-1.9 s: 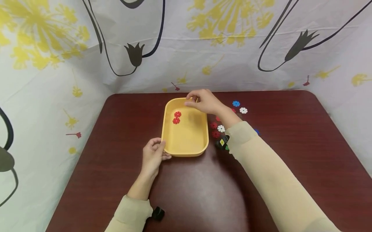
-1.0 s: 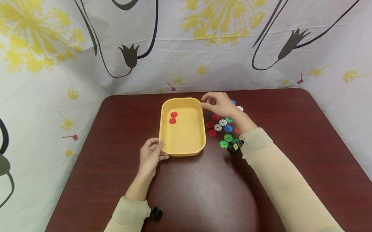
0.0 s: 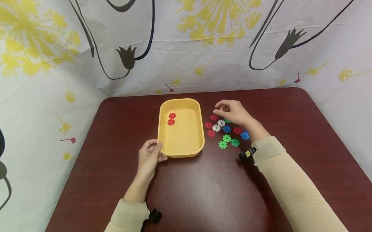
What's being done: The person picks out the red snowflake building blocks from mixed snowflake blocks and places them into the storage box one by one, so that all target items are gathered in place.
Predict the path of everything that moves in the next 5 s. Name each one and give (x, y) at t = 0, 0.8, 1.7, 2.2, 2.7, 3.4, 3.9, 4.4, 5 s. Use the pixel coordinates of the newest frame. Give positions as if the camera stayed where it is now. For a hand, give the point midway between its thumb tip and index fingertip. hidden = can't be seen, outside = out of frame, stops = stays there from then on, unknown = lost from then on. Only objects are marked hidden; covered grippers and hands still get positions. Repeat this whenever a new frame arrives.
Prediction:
right hand: (218, 110) (229, 117) (236, 127) (240, 131) stops

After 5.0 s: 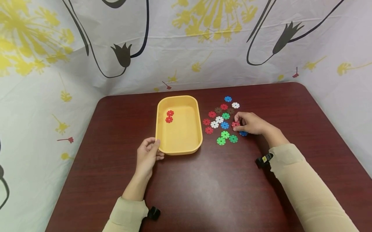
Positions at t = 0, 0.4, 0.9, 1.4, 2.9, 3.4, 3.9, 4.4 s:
red snowflake block: (235, 124) (236, 121) (236, 121) (232, 112) (204, 106) (192, 109) (185, 110) (178, 112)
right hand: (239, 126) (237, 122) (237, 122) (233, 113) (205, 107) (193, 110) (186, 112) (178, 114)

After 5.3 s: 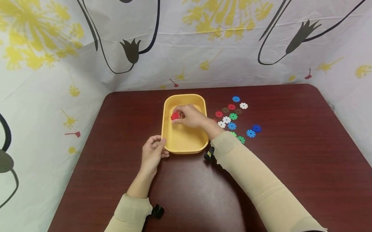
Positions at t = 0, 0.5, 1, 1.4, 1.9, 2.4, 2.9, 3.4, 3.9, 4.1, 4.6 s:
red snowflake block: (175, 117) (175, 120) (176, 122) stops
right hand: (176, 119) (177, 123) (177, 125) (177, 125) (179, 114) (191, 105) (202, 104) (211, 107) (218, 113) (219, 116) (219, 125)

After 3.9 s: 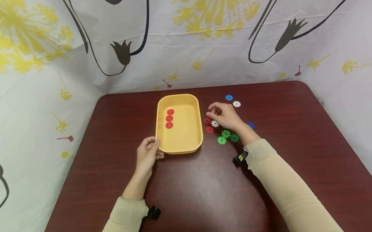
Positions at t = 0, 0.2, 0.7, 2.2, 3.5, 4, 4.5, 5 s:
red snowflake block: (209, 130) (209, 130) (209, 130) (209, 129) (210, 115) (206, 111) (196, 111) (188, 113)
right hand: (211, 112) (212, 115) (213, 124) (212, 130) (211, 117) (206, 113) (197, 113) (188, 115)

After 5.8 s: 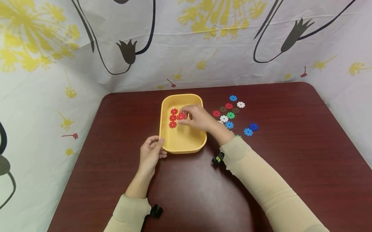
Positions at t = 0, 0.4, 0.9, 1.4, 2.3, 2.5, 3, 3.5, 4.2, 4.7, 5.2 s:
red snowflake block: (181, 117) (176, 119) (172, 124) (173, 130) (172, 133) stops
right hand: (182, 119) (178, 122) (173, 128) (174, 132) (173, 124) (174, 120) (185, 112) (198, 108) (210, 109) (213, 115) (212, 120)

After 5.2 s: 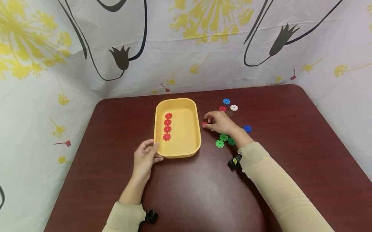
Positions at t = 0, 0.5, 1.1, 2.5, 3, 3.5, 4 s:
red snowflake block: (205, 124) (205, 124) (205, 125) (207, 124) (207, 116) (206, 110) (200, 111)
right hand: (207, 123) (207, 125) (208, 126) (208, 126) (209, 117) (208, 112) (201, 112)

